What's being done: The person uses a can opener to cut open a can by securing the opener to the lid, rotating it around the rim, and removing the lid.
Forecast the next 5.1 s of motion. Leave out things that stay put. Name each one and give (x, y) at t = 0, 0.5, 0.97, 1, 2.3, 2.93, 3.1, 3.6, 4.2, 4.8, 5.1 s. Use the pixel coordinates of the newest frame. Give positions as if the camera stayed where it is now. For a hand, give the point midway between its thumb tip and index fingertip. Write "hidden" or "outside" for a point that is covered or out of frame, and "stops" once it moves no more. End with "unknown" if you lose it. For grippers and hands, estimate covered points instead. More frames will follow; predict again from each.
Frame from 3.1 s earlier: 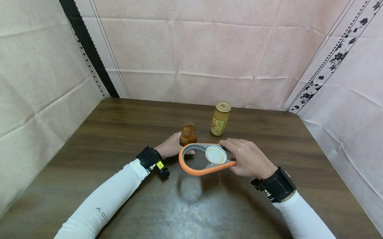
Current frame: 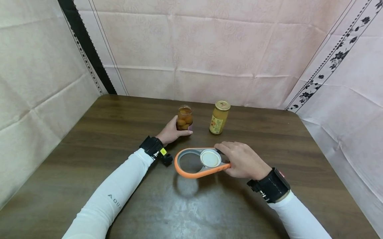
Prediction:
orange and gray jar opener: (206, 161) (206, 161) (206, 161) (206, 161) (207, 164) (206, 158) (205, 156) (203, 153) (202, 155) (201, 160) (201, 160)
left hand: (188, 124) (188, 124) (188, 124) (188, 124) (180, 127) (178, 128) (177, 129) (177, 129) (176, 129) (176, 132) (177, 133)
right hand: (218, 156) (218, 156) (218, 158) (218, 158) (222, 163) (220, 170) (220, 170) (217, 167) (214, 168) (213, 172) (213, 172)

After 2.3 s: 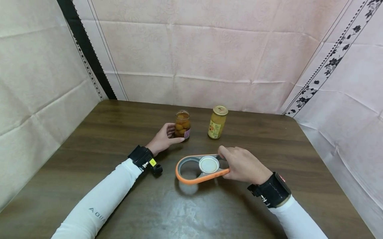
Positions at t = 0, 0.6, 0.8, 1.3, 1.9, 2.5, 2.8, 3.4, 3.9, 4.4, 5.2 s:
orange and gray jar opener: (205, 167) (204, 162) (203, 159) (201, 157) (200, 159) (199, 164) stops
white jar lid: (209, 165) (208, 160) (208, 157) (204, 156) (202, 157) (201, 161) stops
right hand: (220, 167) (218, 174) (217, 173) (215, 171) (212, 171) (211, 176) (212, 176) stops

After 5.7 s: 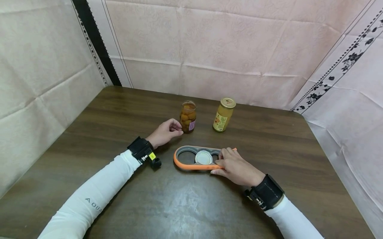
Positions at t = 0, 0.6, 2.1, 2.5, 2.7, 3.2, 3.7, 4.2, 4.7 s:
orange and gray jar opener: (202, 158) (202, 156) (207, 150) (209, 146) (210, 144) (209, 146) (213, 146) (212, 149) (211, 151)
left hand: (180, 130) (180, 130) (191, 138) (191, 137) (191, 138) (196, 138) (205, 134) (212, 126) (215, 123)
right hand: (213, 173) (213, 168) (221, 148) (221, 146) (218, 151) (222, 149) (229, 143) (227, 145) (226, 146)

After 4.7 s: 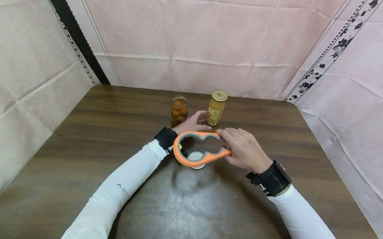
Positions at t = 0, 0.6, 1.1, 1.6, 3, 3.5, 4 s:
left hand: (207, 119) (210, 114) (211, 114) (213, 113) (218, 111) (218, 112) (216, 115)

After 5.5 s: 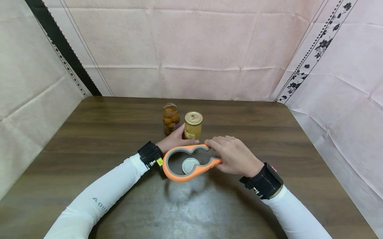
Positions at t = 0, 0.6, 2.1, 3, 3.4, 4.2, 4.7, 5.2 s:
orange and gray jar opener: (194, 160) (193, 161) (189, 162) (175, 160) (166, 152) (162, 147) stops
yellow jar with gold lid: (193, 128) (186, 133) (172, 147) (168, 156) stops
left hand: (196, 132) (188, 138) (177, 154) (183, 155) (177, 157) (174, 156) (174, 156) (176, 161)
right hand: (207, 152) (207, 152) (202, 153) (189, 149) (186, 144) (178, 139) (178, 134) (181, 137)

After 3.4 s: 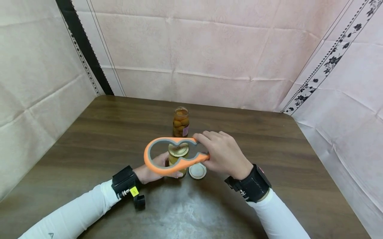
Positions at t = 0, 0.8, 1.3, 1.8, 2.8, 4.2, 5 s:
right hand: (197, 146) (189, 142) (190, 137) (193, 140) (194, 144) (196, 149) (196, 151)

